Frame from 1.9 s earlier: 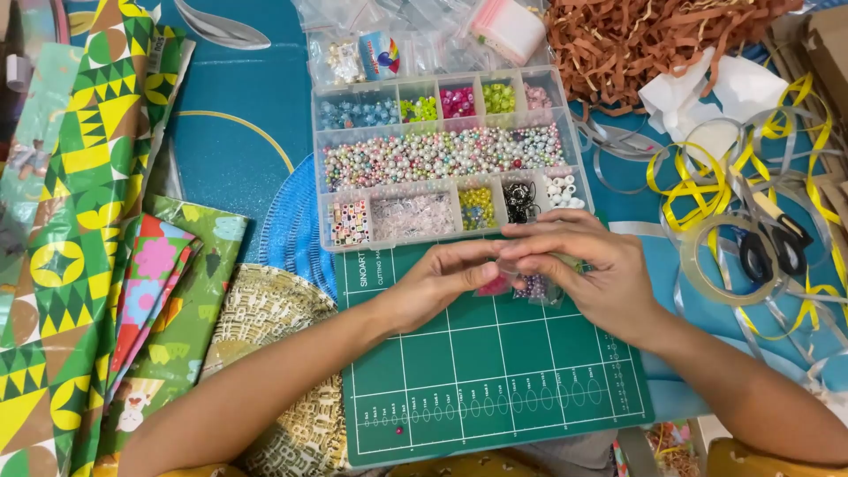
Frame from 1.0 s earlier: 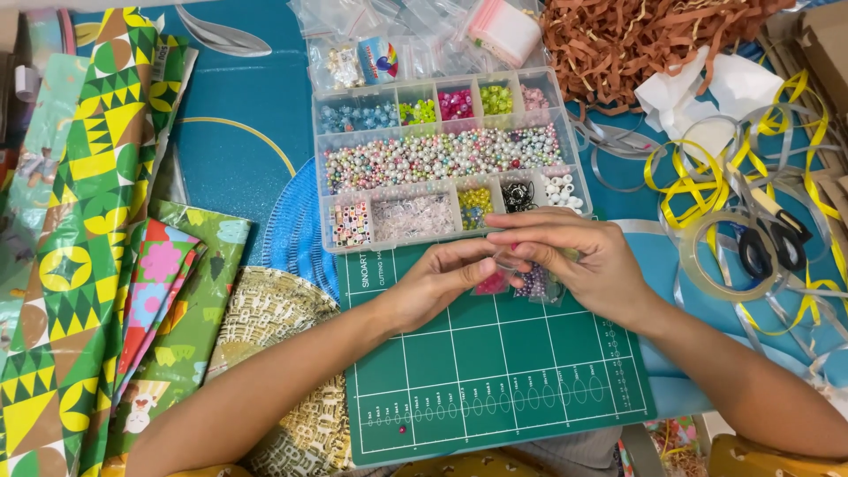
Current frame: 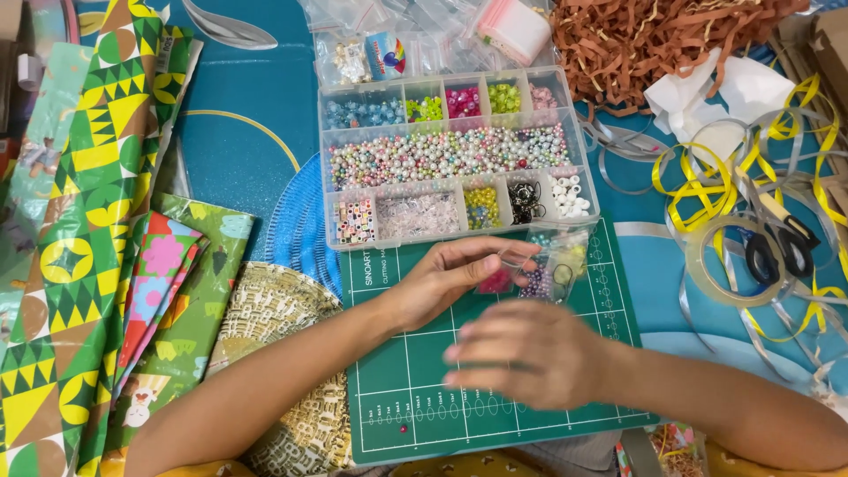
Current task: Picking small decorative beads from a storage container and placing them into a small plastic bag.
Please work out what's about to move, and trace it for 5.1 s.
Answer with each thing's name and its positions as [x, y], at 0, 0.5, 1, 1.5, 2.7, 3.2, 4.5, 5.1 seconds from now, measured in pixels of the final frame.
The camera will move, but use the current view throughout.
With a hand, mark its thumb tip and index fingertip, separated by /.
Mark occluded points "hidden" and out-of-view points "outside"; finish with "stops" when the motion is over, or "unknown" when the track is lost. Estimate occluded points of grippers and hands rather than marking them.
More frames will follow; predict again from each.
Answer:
small clear plastic bag of pink beads: [500, 276] [501, 276] [501, 276] [499, 269] [505, 267] [484, 268] stops
small dark pink bead: [404, 428] [407, 438] [415, 439] [423, 440] hidden hidden hidden hidden
left hand: [500, 263]/[530, 251] [500, 265]/[532, 251] [499, 262]/[533, 249] [495, 255]/[529, 235] [508, 257]/[535, 241] [484, 254]/[508, 239] [470, 240]/[501, 237] [477, 245]/[505, 235]
right hand: [470, 379]/[447, 375] [447, 439]/[411, 434] [435, 470]/[409, 472] [475, 428]/[457, 423] [521, 372]/[499, 362] [515, 242]/[511, 232] [495, 243]/[498, 241] [497, 239]/[502, 238]

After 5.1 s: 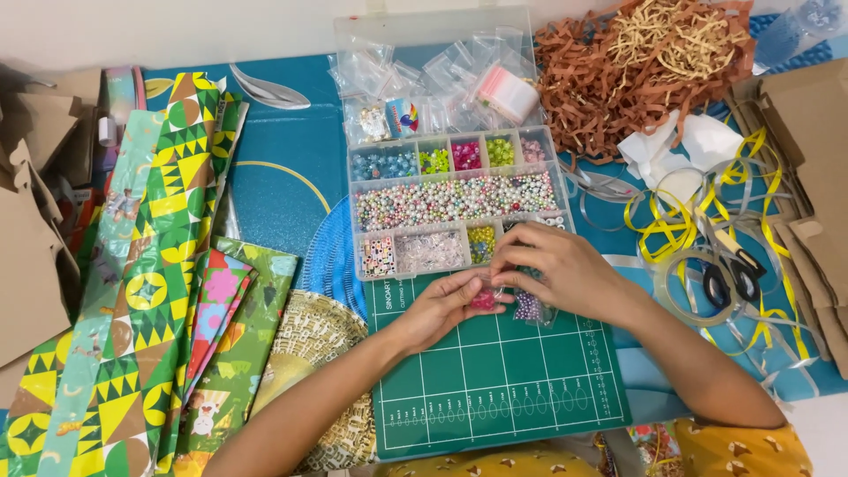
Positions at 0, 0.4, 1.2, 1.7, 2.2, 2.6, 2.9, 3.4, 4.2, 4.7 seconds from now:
right hand: [497, 277]/[502, 275] [494, 162]/[482, 173] [465, 162]/[464, 164] [461, 166]/[460, 164] [466, 159]/[469, 160] [479, 177]/[475, 179] [504, 262]/[497, 251] [503, 269]/[495, 262] [499, 268]/[499, 264] [505, 255]/[501, 250]

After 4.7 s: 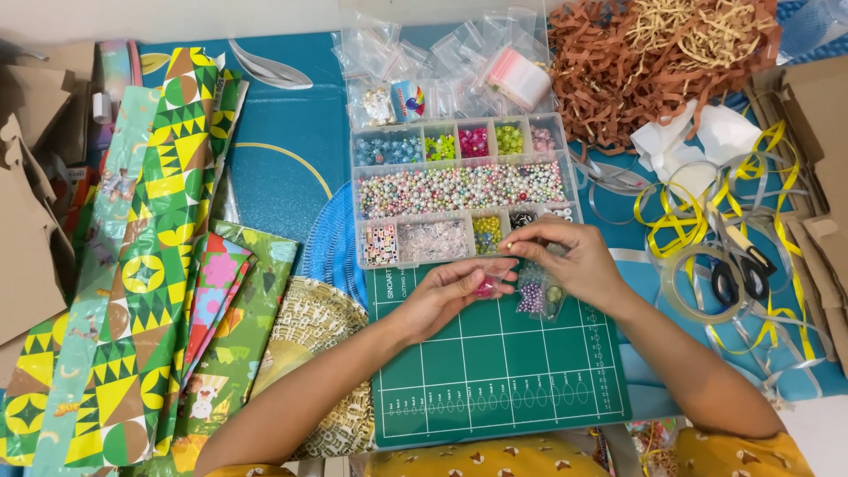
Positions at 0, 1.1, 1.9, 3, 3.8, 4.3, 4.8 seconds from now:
right hand: [511, 247]/[506, 242] [506, 261]/[491, 257] [510, 199]/[492, 185] [467, 150]/[466, 139] stops

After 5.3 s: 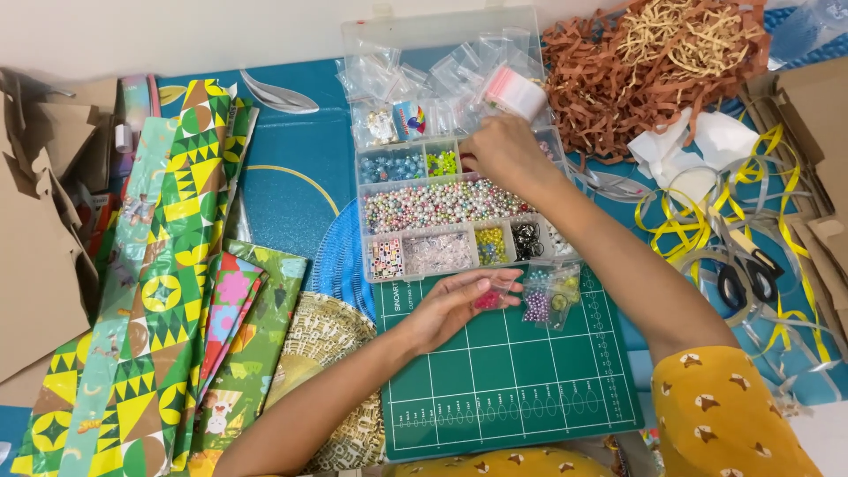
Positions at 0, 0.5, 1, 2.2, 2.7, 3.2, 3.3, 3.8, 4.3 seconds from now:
right hand: [464, 166]/[465, 158] [467, 167]/[469, 164] [465, 164]/[465, 158] [468, 151]/[469, 144] [511, 206]/[506, 195] [517, 272]/[509, 262] [514, 274]/[507, 264] [515, 269]/[507, 261] [515, 267]/[505, 267]

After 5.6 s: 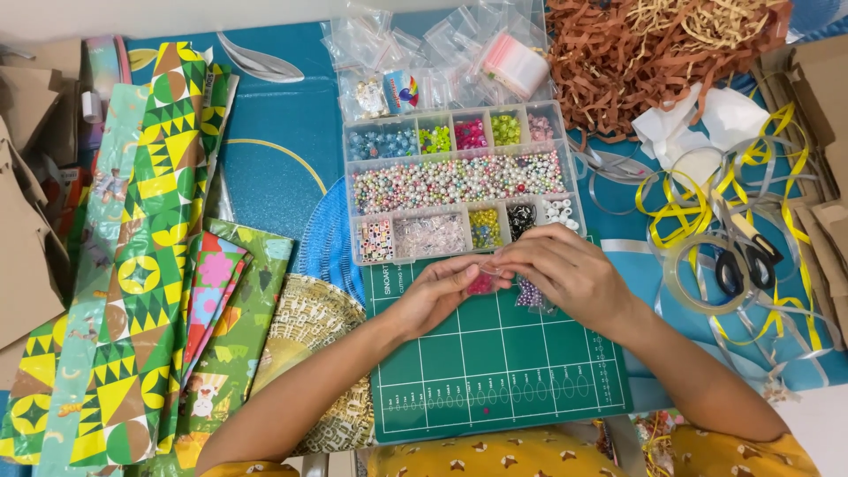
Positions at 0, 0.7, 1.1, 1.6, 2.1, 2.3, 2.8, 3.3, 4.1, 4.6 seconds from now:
right hand: [510, 259]/[494, 257] [507, 257]/[493, 249] [505, 262]/[489, 250] [505, 266]/[488, 253] [511, 261]/[486, 254] [510, 267]/[482, 258] [506, 272]/[490, 250] [520, 270]/[486, 253] [502, 176]/[504, 153] [493, 435]/[473, 441]

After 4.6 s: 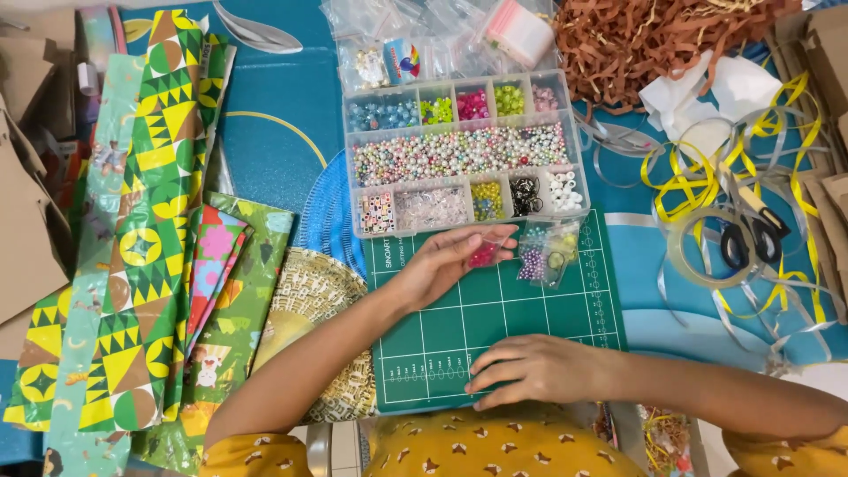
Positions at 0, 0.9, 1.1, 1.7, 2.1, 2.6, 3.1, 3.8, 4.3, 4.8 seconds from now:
left hand: [482, 242]/[510, 230] [481, 238]/[505, 229] [478, 236]/[503, 228] [495, 255]/[508, 223] [449, 210]/[502, 219] [477, 227]/[504, 232] [479, 228]/[507, 224] [483, 234]/[511, 225] stops
right hand: [492, 401]/[471, 406] [510, 243]/[499, 230] [504, 242]/[497, 231] [505, 220]/[507, 216] [495, 248]/[502, 246] [491, 242]/[495, 240] [493, 116]/[486, 112] [469, 111]/[472, 101] [470, 120]/[468, 109] [465, 112]/[467, 109]

